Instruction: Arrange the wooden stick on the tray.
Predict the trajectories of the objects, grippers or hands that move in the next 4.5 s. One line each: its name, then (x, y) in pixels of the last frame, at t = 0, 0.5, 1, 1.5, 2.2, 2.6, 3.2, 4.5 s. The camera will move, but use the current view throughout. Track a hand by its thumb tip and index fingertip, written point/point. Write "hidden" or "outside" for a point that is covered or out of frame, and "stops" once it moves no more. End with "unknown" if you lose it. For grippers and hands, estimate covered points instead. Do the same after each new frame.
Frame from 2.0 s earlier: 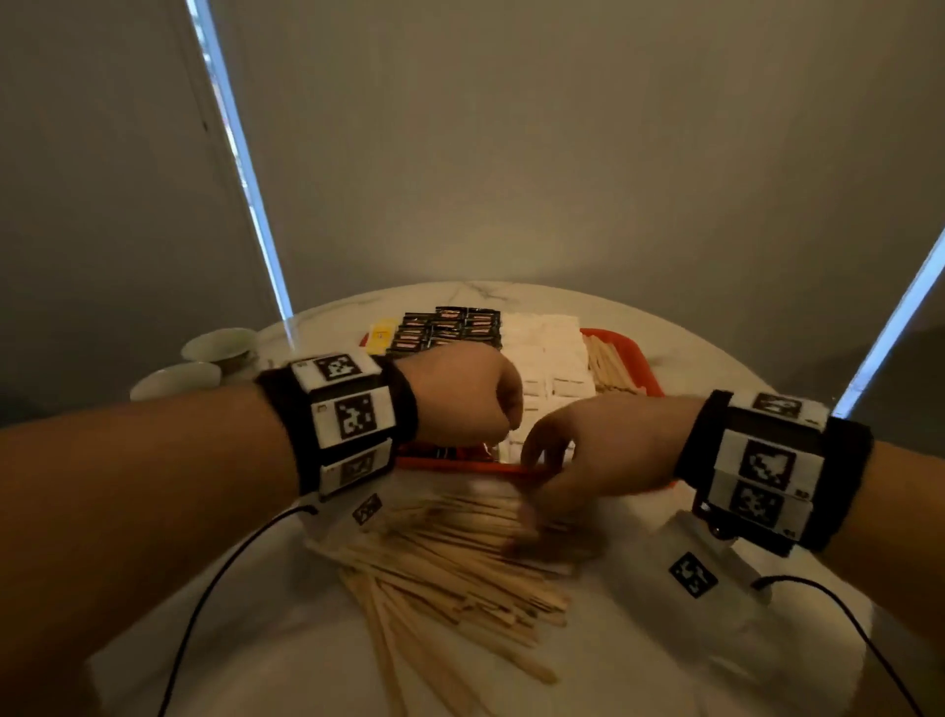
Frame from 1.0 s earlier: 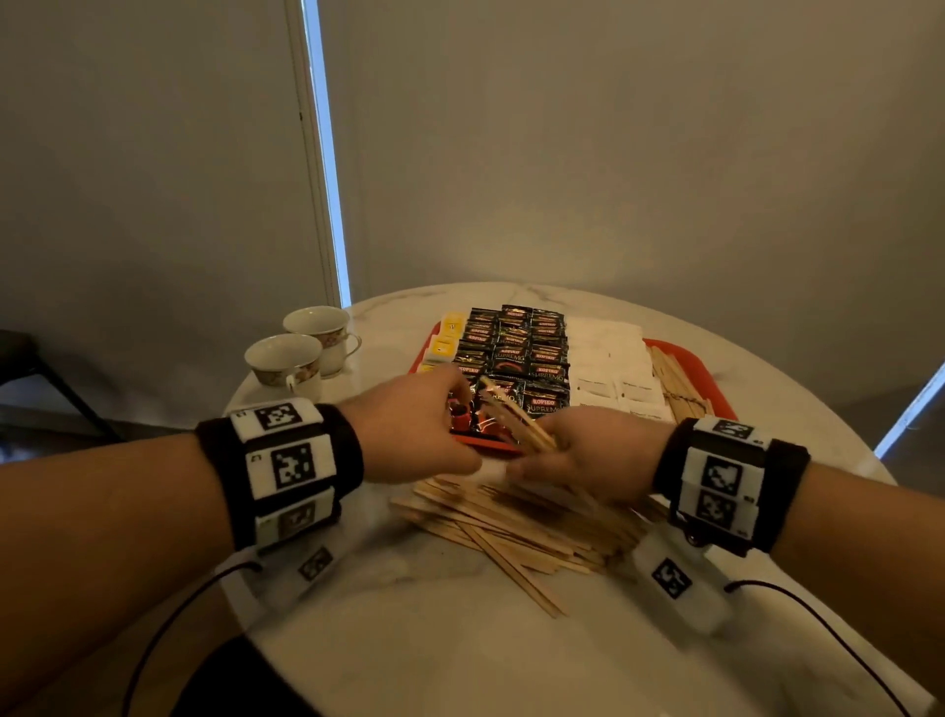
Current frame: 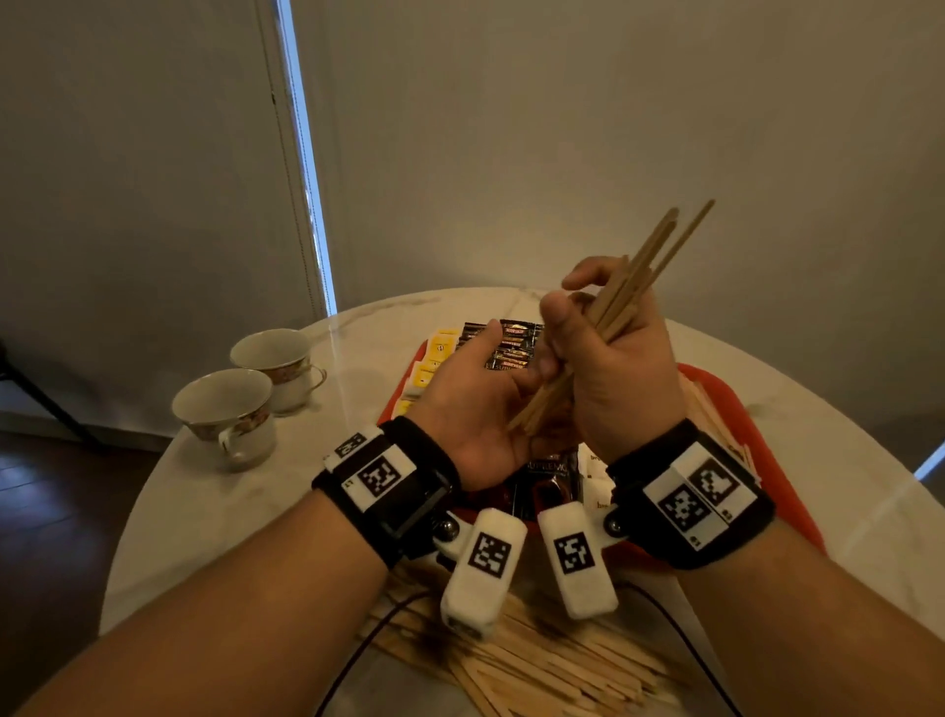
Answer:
bundle of wooden stir sticks: (608, 313) (508, 357) (459, 342) (484, 336) (475, 321) (477, 325) (488, 332) (518, 288)
left hand: (498, 317)/(581, 362) (533, 337)/(553, 322) (421, 256)/(446, 316) (498, 284)/(510, 314) (492, 293)/(435, 244) (503, 287)/(452, 230) (504, 285)/(461, 200) (528, 201)/(539, 200)
right hand: (547, 298)/(561, 293) (469, 429)/(479, 427) (523, 309)/(499, 343) (538, 302)/(562, 340) (524, 303)/(523, 327) (522, 298)/(521, 323) (519, 305)/(512, 338) (507, 302)/(493, 331)

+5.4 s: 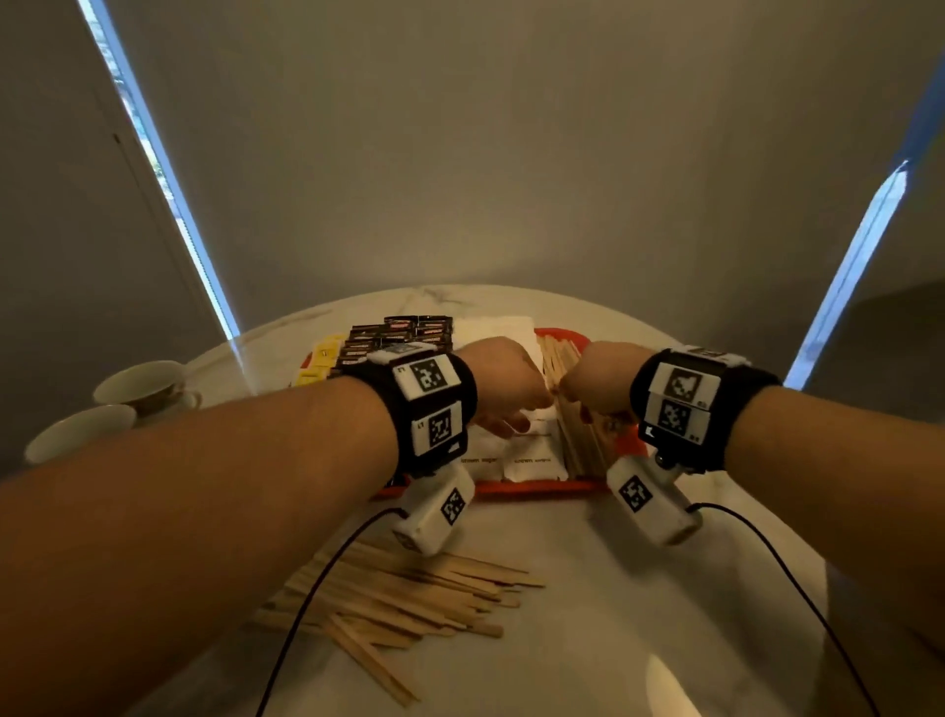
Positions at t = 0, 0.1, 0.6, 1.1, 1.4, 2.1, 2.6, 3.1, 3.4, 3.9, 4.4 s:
bundle of wooden stir sticks: (573, 414) (579, 418) (589, 432) (586, 436) (584, 435) (596, 426) hidden hidden hidden hidden hidden
single wooden stir stick: hidden hidden hidden hidden hidden hidden (602, 524) (598, 528) (599, 482) hidden hidden
left hand: (549, 395)/(542, 391) (554, 416)/(551, 404) (583, 461)/(565, 409) (585, 445)/(578, 402) (582, 442)/(577, 423) (614, 463)/(581, 430) (602, 462)/(603, 442) (617, 514)/(589, 500) (607, 462)/(588, 464) (587, 408)/(571, 408) (445, 451)/(457, 452)
right hand: (567, 382)/(579, 395) (563, 393)/(580, 396) (586, 399)/(610, 396) (591, 422)/(602, 418) (590, 422)/(593, 416) (590, 381)/(564, 371) (617, 414)/(615, 407) (625, 483)/(625, 454) (620, 472)/(626, 455) (611, 431)/(615, 425) (467, 522)/(490, 496)

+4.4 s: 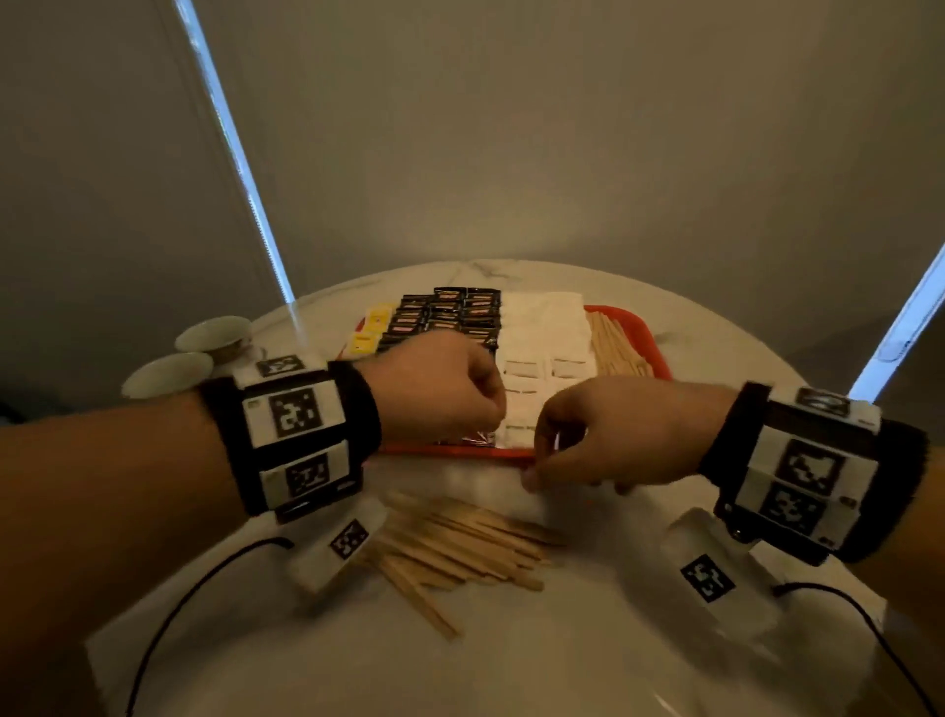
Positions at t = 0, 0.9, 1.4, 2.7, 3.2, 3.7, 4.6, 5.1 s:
bundle of wooden stir sticks: hidden (370, 473) (401, 372) (351, 312) (348, 295) (335, 285) (353, 273) (344, 279)
left hand: (494, 412)/(506, 414) (314, 471)/(327, 438) (360, 304)/(377, 273) (356, 242)/(361, 308) (309, 227)/(340, 278) (304, 230)/(327, 272) (321, 231)/(315, 201) (334, 229)/(325, 212)
right hand: (513, 479)/(535, 459) (406, 491)/(401, 483) (352, 362)/(378, 379) (350, 369)/(346, 360) (396, 263)/(389, 299) (360, 288)/(380, 291) (387, 270)/(410, 285) (381, 273)/(388, 287)

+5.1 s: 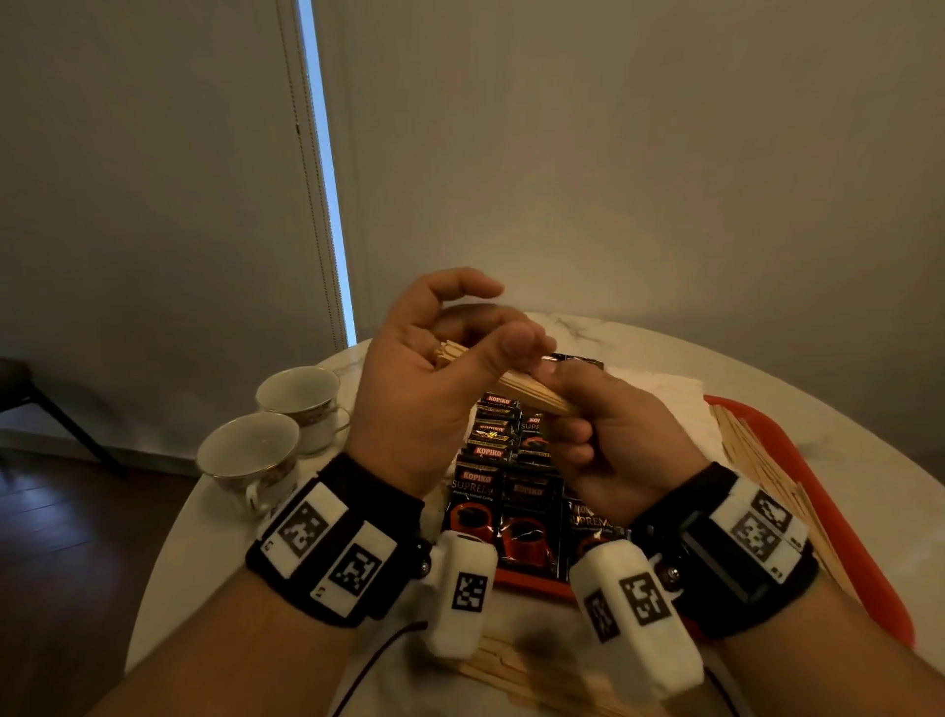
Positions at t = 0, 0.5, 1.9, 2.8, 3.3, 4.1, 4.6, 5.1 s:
bundle of wooden stir sticks: (514, 384) (535, 357) (760, 444) (771, 455) (794, 459) (794, 459) hidden hidden
bundle of wooden stir sticks: (543, 680) (543, 680) (543, 680) (543, 680) (543, 680) (543, 680) (543, 680) (527, 650)
left hand: (528, 329)/(498, 295) (527, 243)/(551, 242) (734, 421)/(725, 420) (755, 461)/(743, 436) (772, 495)/(770, 467) (833, 619)/(810, 566) (815, 556)/(788, 542) outside/(457, 662)
right hand: (543, 370)/(540, 383) (564, 341)/(539, 355) (728, 419)/(760, 429) (763, 437)/(768, 435) (820, 477)/(824, 477) (858, 554)/(842, 524) (817, 561)/(814, 547) outside/(549, 676)

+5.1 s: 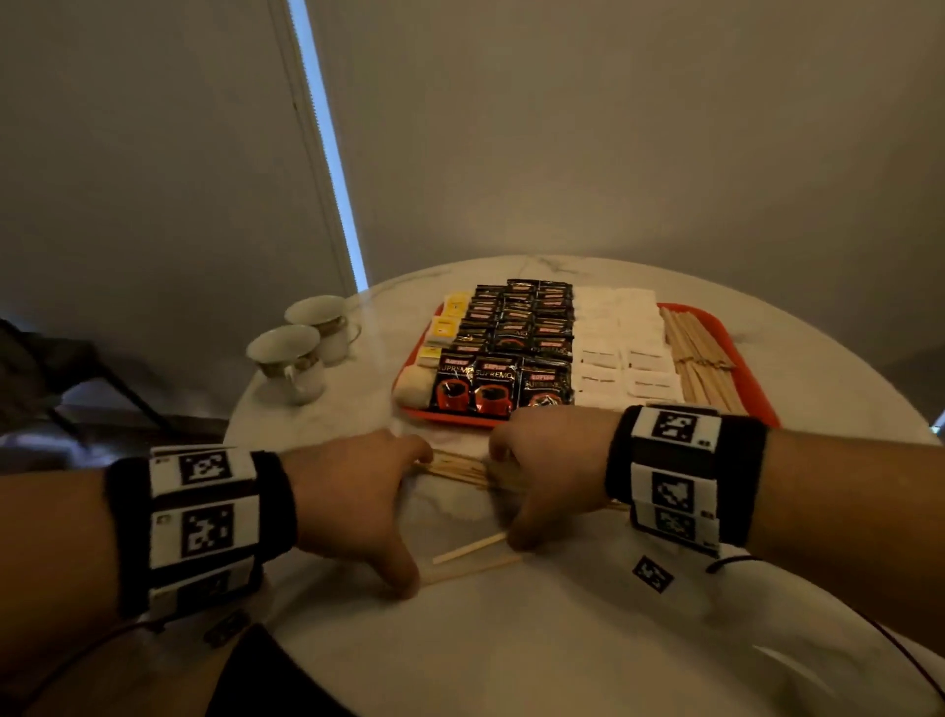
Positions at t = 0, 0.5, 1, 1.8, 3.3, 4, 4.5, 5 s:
bundle of wooden stir sticks: (495, 476) (472, 492) (448, 470) (470, 367) (408, 337) (396, 356) (428, 326) (449, 300)
single wooden stir stick: hidden hidden hidden (478, 480) (478, 480) (440, 389) hidden hidden
left hand: (427, 597)/(435, 464) (421, 471)/(408, 478) (395, 474)/(402, 459) (417, 322)/(409, 287) (378, 270)/(422, 301) (403, 270)/(389, 324) (414, 227)/(420, 286) (471, 231)/(462, 278)
right hand: (503, 544)/(501, 474) (452, 499)/(461, 480) (454, 485)/(446, 471) (427, 343)/(419, 363) (416, 426)/(426, 416) (433, 346)/(434, 352) (469, 287)/(452, 308) (489, 305)/(455, 325)

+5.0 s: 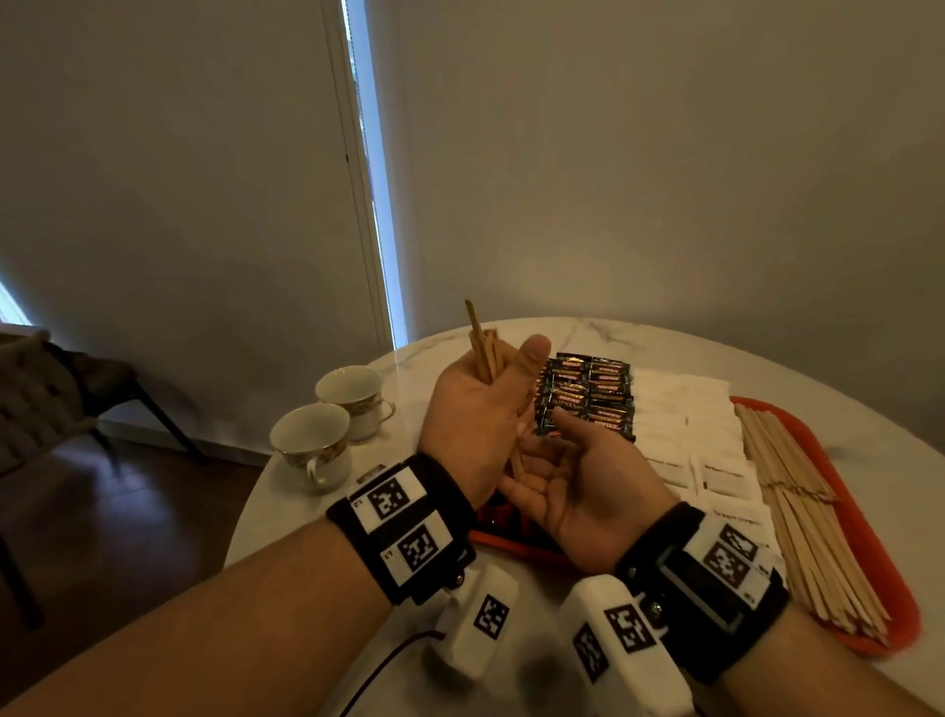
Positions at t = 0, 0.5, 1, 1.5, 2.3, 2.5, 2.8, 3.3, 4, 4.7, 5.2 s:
bundle of wooden stir sticks: (499, 392) (521, 381) (547, 399) (509, 364) (796, 472) (832, 517) (824, 524) (827, 540) (834, 550) stops
left hand: (539, 340)/(522, 388) (566, 365)/(556, 416) (569, 395)/(572, 434) (549, 310)/(536, 392) (814, 370)/(797, 427) (824, 450)/(776, 452) (817, 527)/(809, 488) (819, 564)/(810, 525) (842, 592)/(806, 515) (822, 514)/(798, 494) (788, 500)/(785, 483)
right hand: (548, 410)/(506, 429) (576, 324)/(494, 394) (557, 356)/(511, 392) (566, 363)/(509, 418) (787, 460)/(797, 457) (821, 506)/(827, 500) (821, 515)/(829, 507) (853, 542)/(846, 504) (859, 550)/(849, 526) (855, 507)/(853, 505) (870, 519)/(858, 512)

